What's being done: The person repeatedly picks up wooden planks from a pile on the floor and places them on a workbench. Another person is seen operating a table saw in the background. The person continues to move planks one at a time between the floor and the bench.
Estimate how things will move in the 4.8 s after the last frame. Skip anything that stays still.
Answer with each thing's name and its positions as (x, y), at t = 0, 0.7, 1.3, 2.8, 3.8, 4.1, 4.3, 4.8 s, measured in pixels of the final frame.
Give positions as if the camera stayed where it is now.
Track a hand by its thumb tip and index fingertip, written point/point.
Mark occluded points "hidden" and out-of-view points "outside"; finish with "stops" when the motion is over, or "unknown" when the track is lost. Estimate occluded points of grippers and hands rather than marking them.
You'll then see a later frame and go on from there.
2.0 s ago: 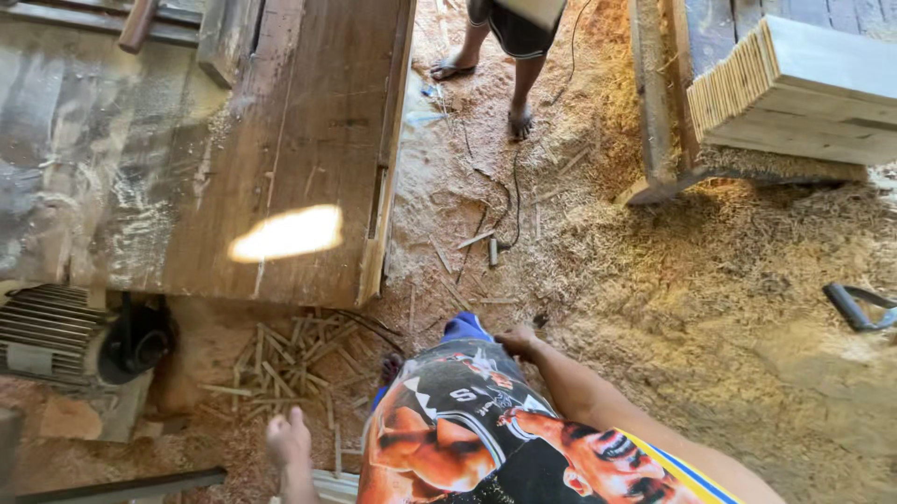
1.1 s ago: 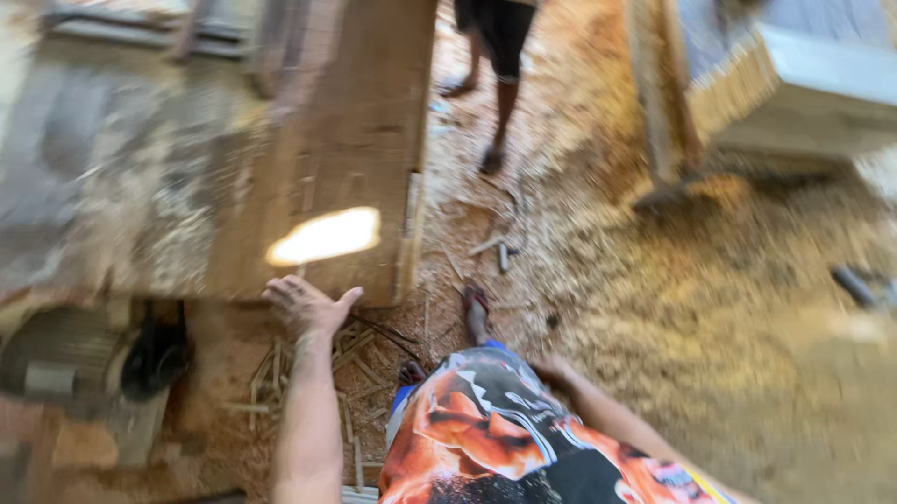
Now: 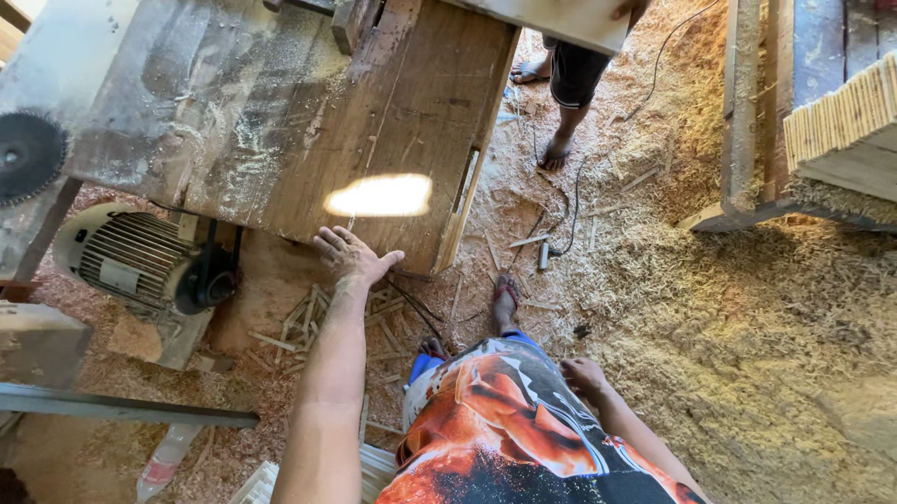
right hand: (553, 355)/(550, 360) (549, 368)/(541, 363) (547, 367)/(540, 355) (542, 360)/(534, 352) (539, 348)/(541, 351) (540, 345)/(544, 355) (534, 352)/(536, 358) (537, 352)/(536, 363)

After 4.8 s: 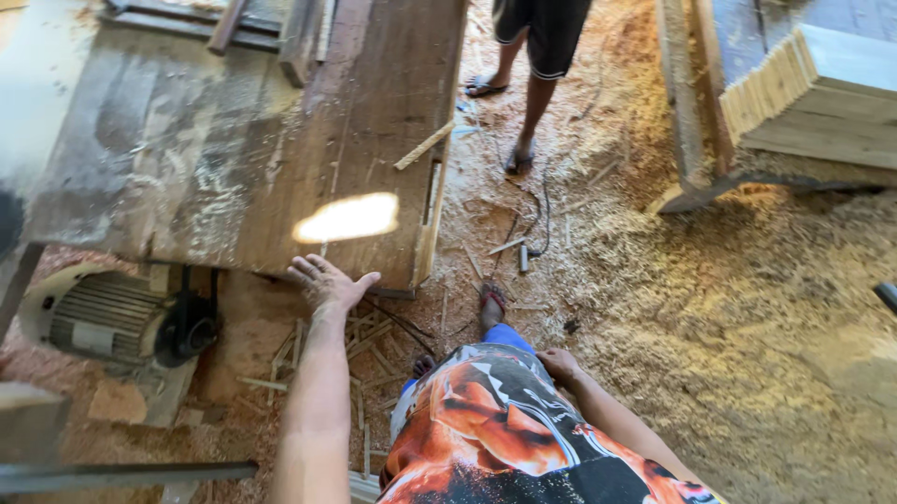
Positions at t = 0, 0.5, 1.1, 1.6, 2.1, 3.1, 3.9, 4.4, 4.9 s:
right hand: (525, 348)/(526, 360) (525, 344)/(525, 355) (525, 346)/(523, 347) (528, 350)/(520, 346) (525, 341)/(528, 352) (523, 342)/(523, 352) (523, 343)/(525, 349) (523, 343)/(527, 350) (528, 350)/(518, 340)

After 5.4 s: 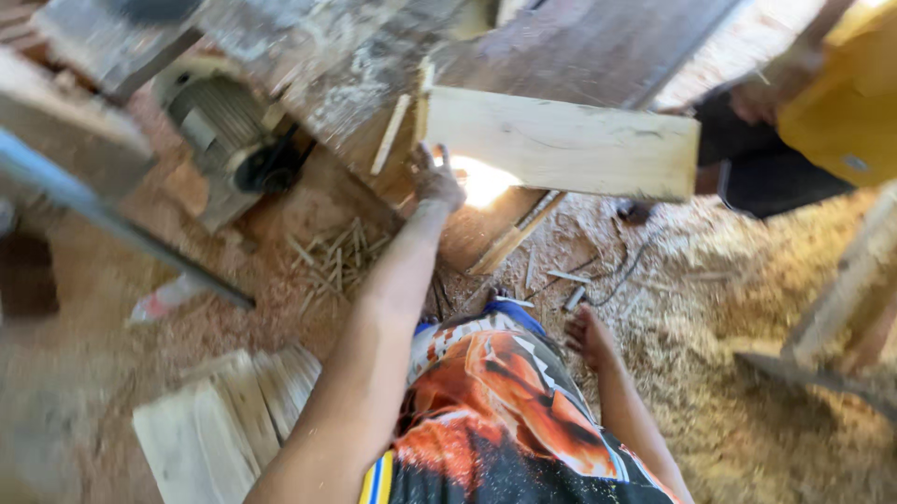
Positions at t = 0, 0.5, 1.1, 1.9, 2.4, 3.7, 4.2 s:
pale wooden planks bundle: (558, 143) (549, 127) (485, 238) (458, 264) (501, 233) (385, 439) (342, 385)
left hand: (470, 170)/(439, 129) (479, 191)/(430, 160) (380, 254)/(366, 255) (353, 269)/(351, 275) (388, 271)/(397, 274) (385, 485)/(385, 490) (328, 411)/(332, 421)
right hand: (582, 293)/(566, 304) (606, 140)/(599, 152) (551, 240)/(542, 248) (517, 286)/(511, 289) (544, 251)/(534, 254) (538, 307)/(542, 309) (553, 303)/(556, 308)

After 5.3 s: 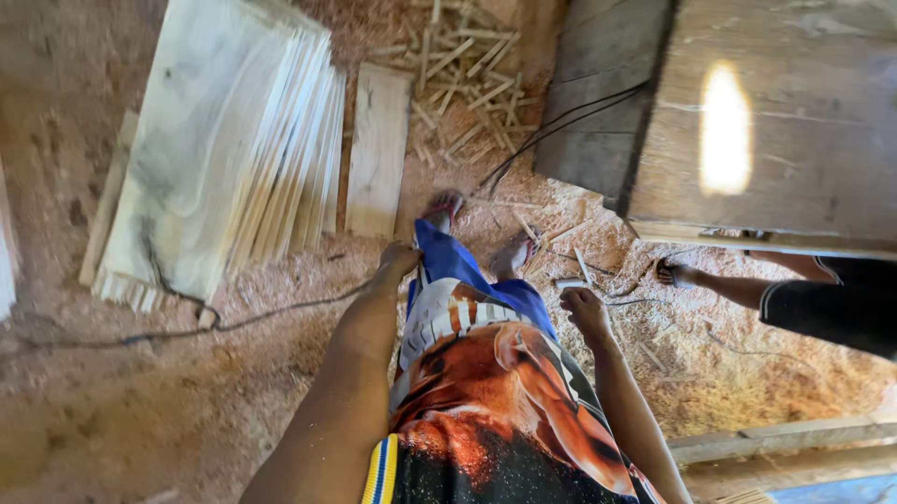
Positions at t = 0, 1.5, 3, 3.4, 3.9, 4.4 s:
left hand: (432, 244)/(415, 249) (426, 201)/(415, 202) (432, 215)/(421, 214) stops
right hand: (566, 288)/(560, 289) (538, 315)/(529, 317) stops

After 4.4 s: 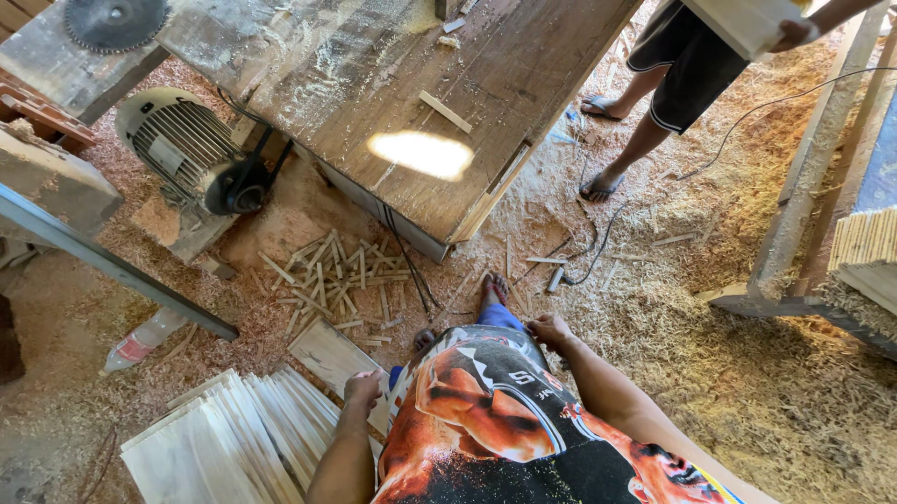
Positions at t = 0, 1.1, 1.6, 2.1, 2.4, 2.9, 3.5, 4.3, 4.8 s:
pale wooden planks bundle: (740, 20) (740, 20) (740, 20) (552, 71) (541, 94) (458, 186) (328, 481) (313, 380) (330, 370)
left hand: (386, 362)/(383, 369) (387, 353)/(387, 365) (402, 332)/(400, 342) (417, 316)/(415, 327) (421, 288)/(415, 297) (376, 277)/(391, 275) outside (334, 405)/(344, 421) (344, 405)/(348, 412)
right hand: (520, 319)/(521, 327) (510, 287)/(513, 294) (521, 262)/(522, 270) (597, 129)/(574, 134) (595, 138)/(576, 138) (539, 151)/(525, 162) (404, 247)/(398, 236) (450, 198)/(440, 150) (461, 192)/(446, 144)

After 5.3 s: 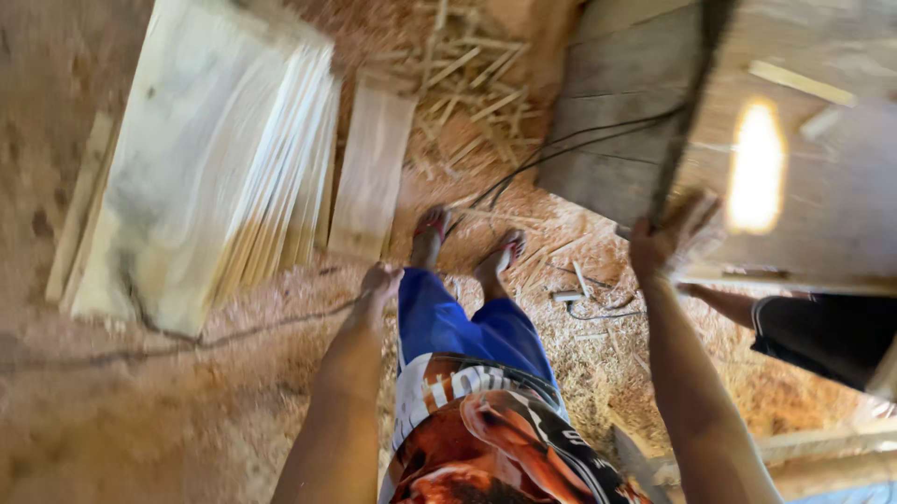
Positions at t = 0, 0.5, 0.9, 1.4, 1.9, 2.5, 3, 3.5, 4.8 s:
left hand: (412, 254)/(392, 261) (424, 227)/(409, 224) (472, 258)/(455, 269) (504, 231)/(488, 227) (467, 263)/(454, 268) (486, 259)/(475, 258) stops
right hand: (647, 220)/(712, 188) (582, 292)/(639, 264) (561, 359)/(560, 368) (592, 331)/(579, 336) (600, 325)/(589, 327) (608, 321)/(595, 323) (606, 320)/(594, 326) (609, 318)/(598, 320) (604, 323)/(593, 326)

